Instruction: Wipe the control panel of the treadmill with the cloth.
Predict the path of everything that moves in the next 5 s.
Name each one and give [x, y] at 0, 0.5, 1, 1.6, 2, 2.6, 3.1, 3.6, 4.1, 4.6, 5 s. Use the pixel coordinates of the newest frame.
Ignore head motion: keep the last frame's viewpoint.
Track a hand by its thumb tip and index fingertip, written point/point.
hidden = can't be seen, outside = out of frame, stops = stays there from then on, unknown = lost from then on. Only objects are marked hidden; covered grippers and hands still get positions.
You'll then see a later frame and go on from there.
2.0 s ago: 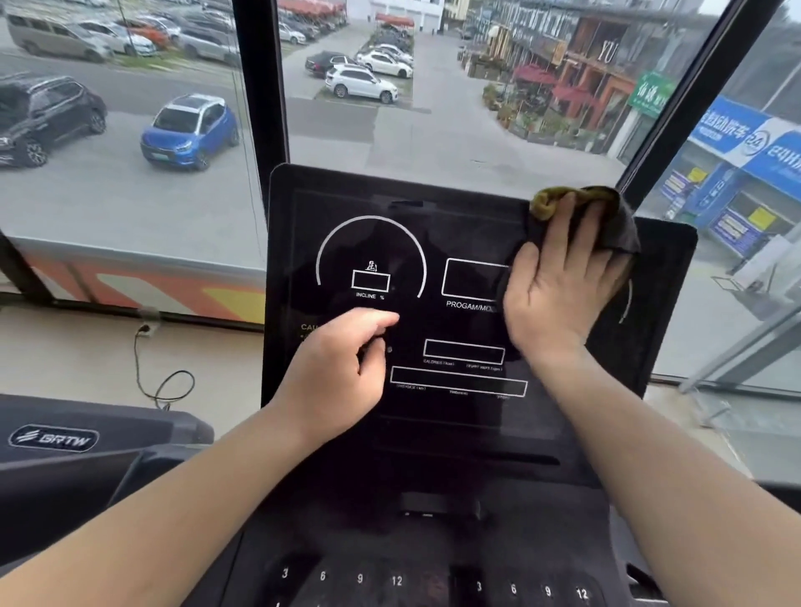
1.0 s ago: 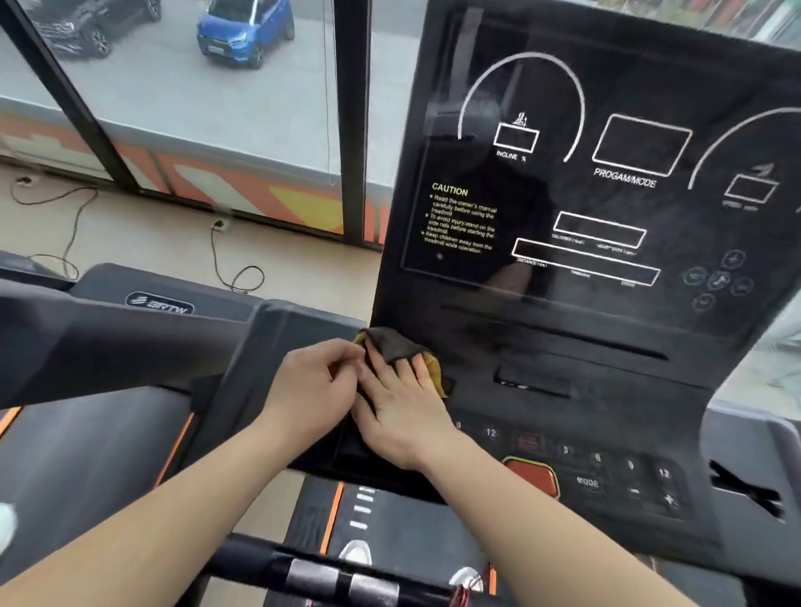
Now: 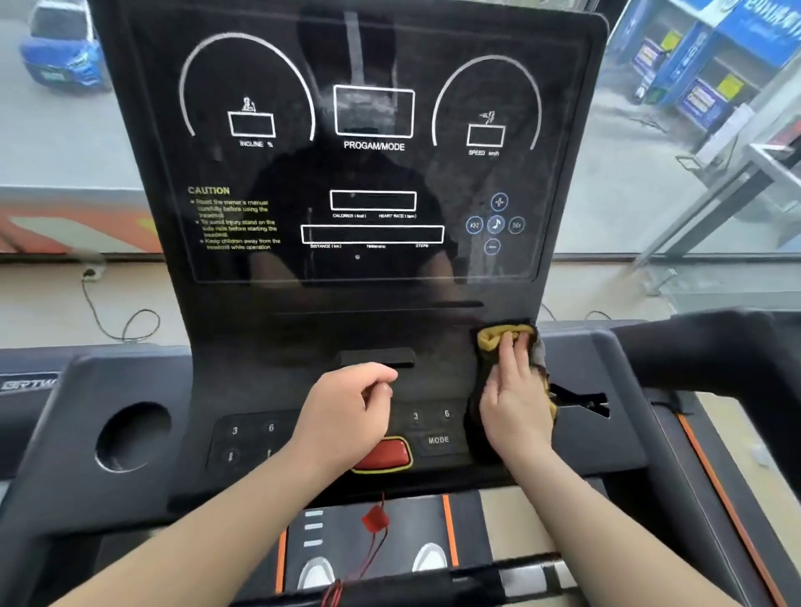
yellow and dark gray cloth: [503, 369] [402, 337] [287, 417] [529, 538] outside outside outside hidden outside outside outside
left hand: [379, 384]/[395, 376] [307, 393]/[323, 381] [209, 407]/[225, 389] [518, 514]/[530, 496] outside outside outside outside outside outside outside
right hand: [492, 366]/[507, 335] [393, 364]/[388, 333] [246, 430]/[232, 442] [552, 457]/[545, 479] outside outside outside unknown

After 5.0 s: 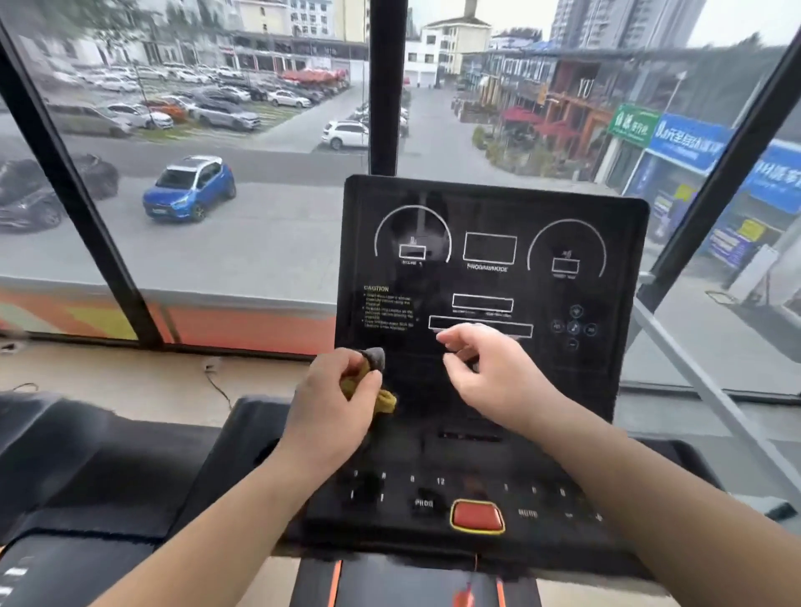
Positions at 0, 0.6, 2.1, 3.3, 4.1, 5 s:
yellow and dark gray cloth: [372, 379] [389, 214] [413, 264] [472, 225] [460, 257] [502, 241]
left hand: [378, 370]/[372, 370] [388, 235]/[388, 226] [418, 294]/[411, 252] [479, 256]/[471, 215] [495, 283]/[508, 237] [526, 278]/[530, 230]
right hand: [450, 357]/[437, 343] [450, 204]/[460, 181] [446, 208]/[462, 186] [513, 207]/[512, 187] [564, 214]/[568, 193] [569, 215]/[570, 193]

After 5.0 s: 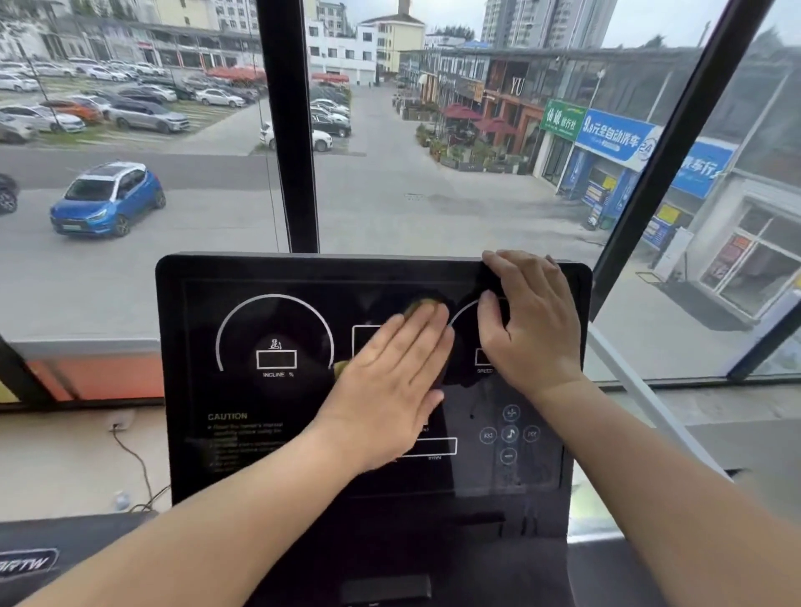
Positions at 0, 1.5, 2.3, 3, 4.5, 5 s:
yellow and dark gray cloth: [403, 333] [522, 344] [519, 484] [462, 480] [266, 521] outside
left hand: [440, 384]/[439, 318] [541, 380]/[560, 328] [557, 520]/[572, 465] [459, 509]/[474, 458] [244, 542]/[260, 526] outside
right hand: [489, 294]/[489, 260] [565, 291]/[546, 259] [602, 441]/[581, 420] [588, 486]/[571, 496] [347, 554]/[345, 568] outside

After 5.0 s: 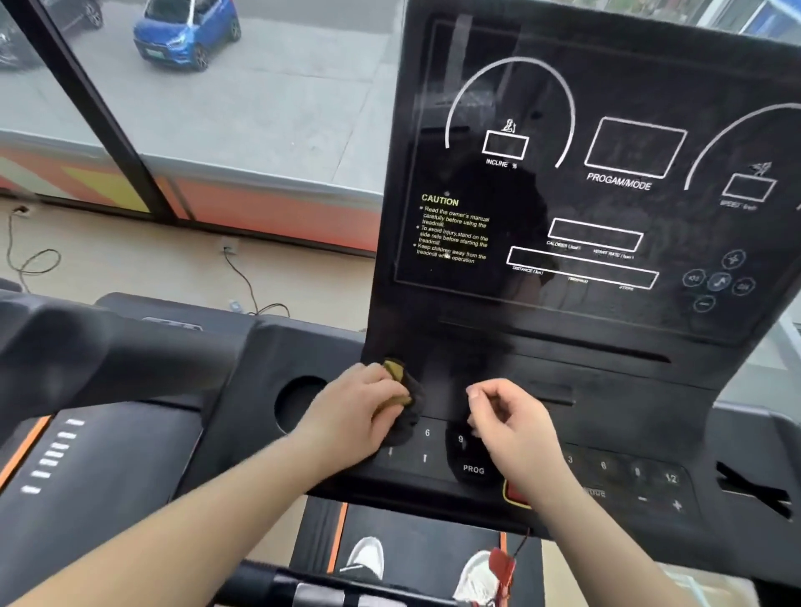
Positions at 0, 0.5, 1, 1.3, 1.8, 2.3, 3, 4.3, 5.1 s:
yellow and dark gray cloth: [398, 394] [411, 421] [380, 376] [459, 382] [444, 373] [432, 397] [371, 420] [635, 452] [675, 435]
left hand: [401, 400]/[408, 391] [401, 395]/[405, 374] [331, 392]/[341, 365] [365, 400]/[375, 381] [338, 409]/[349, 381] [332, 406]/[347, 378] [323, 413]/[340, 384] [503, 448]/[523, 432] [592, 491]/[613, 476]
right hand: [473, 393]/[468, 401] [441, 420]/[433, 408] [372, 410]/[361, 365] [467, 420]/[464, 378] [426, 404]/[446, 359] [410, 424]/[434, 385] [359, 467]/[367, 413] [636, 487]/[629, 450] [676, 470]/[657, 425]

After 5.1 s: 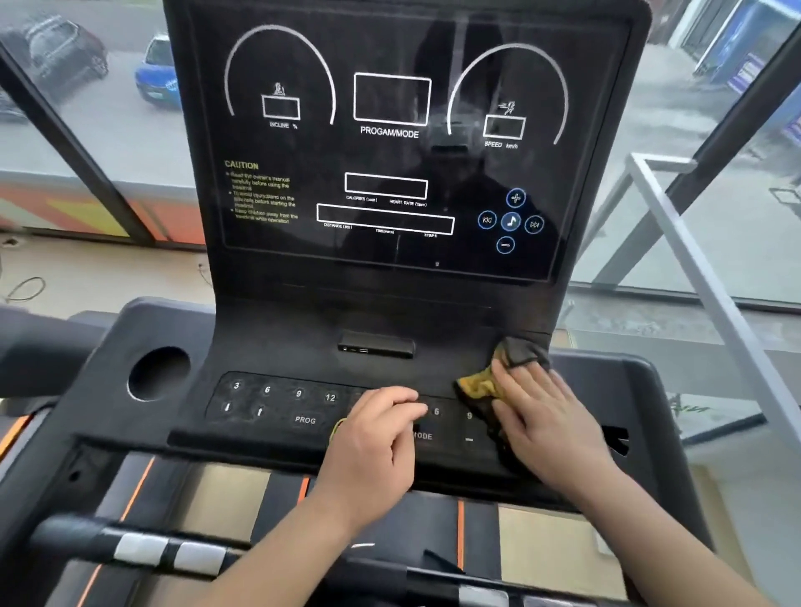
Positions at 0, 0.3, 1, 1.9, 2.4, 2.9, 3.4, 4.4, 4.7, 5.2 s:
yellow and dark gray cloth: [503, 375] [423, 398] [361, 391] [284, 366] [450, 396] [484, 315] [268, 312] [314, 396] [413, 420] [465, 408]
left hand: [401, 426]/[420, 411] [367, 432]/[384, 412] [251, 407]/[274, 390] [331, 393]/[320, 358] [475, 442]/[485, 411] [461, 337]/[455, 347] [241, 340]/[263, 325] [314, 368]/[312, 365] [381, 443]/[386, 421] [451, 398]/[460, 379]
right hand: [497, 407]/[494, 369] [408, 452]/[409, 404] [348, 418]/[379, 385] [390, 359]/[373, 352] [514, 394]/[496, 383] [511, 380]/[494, 369] [387, 349]/[371, 343] [426, 390]/[409, 382] [480, 397]/[461, 391] [578, 430]/[561, 423]

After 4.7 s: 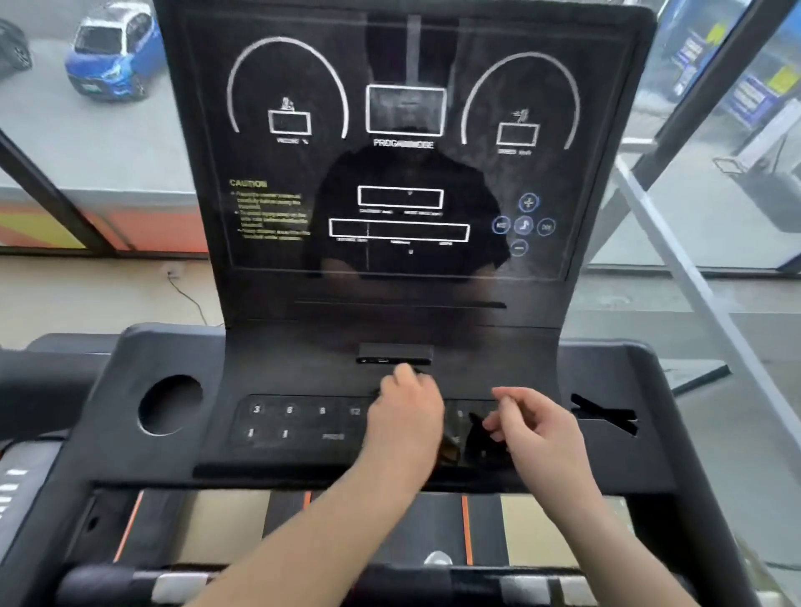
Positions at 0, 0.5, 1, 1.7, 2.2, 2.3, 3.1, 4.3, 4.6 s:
yellow and dark gray cloth: [438, 426] [487, 408] [561, 431] [522, 403] [330, 406] [267, 391] [374, 325] [312, 286] [266, 282]
left hand: [409, 452]/[412, 429] [474, 401]/[479, 380] [541, 461]/[562, 413] [519, 425]/[534, 380] [317, 422]/[342, 388] [254, 416]/[269, 379] [359, 343]/[374, 329] [284, 306]/[300, 293] [277, 293]/[273, 261]
right hand: [506, 399]/[489, 396] [598, 420]/[582, 415] [595, 431]/[581, 420] [584, 423]/[570, 411] [404, 401]/[390, 393] [369, 395]/[358, 387] [442, 344]/[428, 338] [375, 293]/[360, 292] [292, 279]/[291, 268]

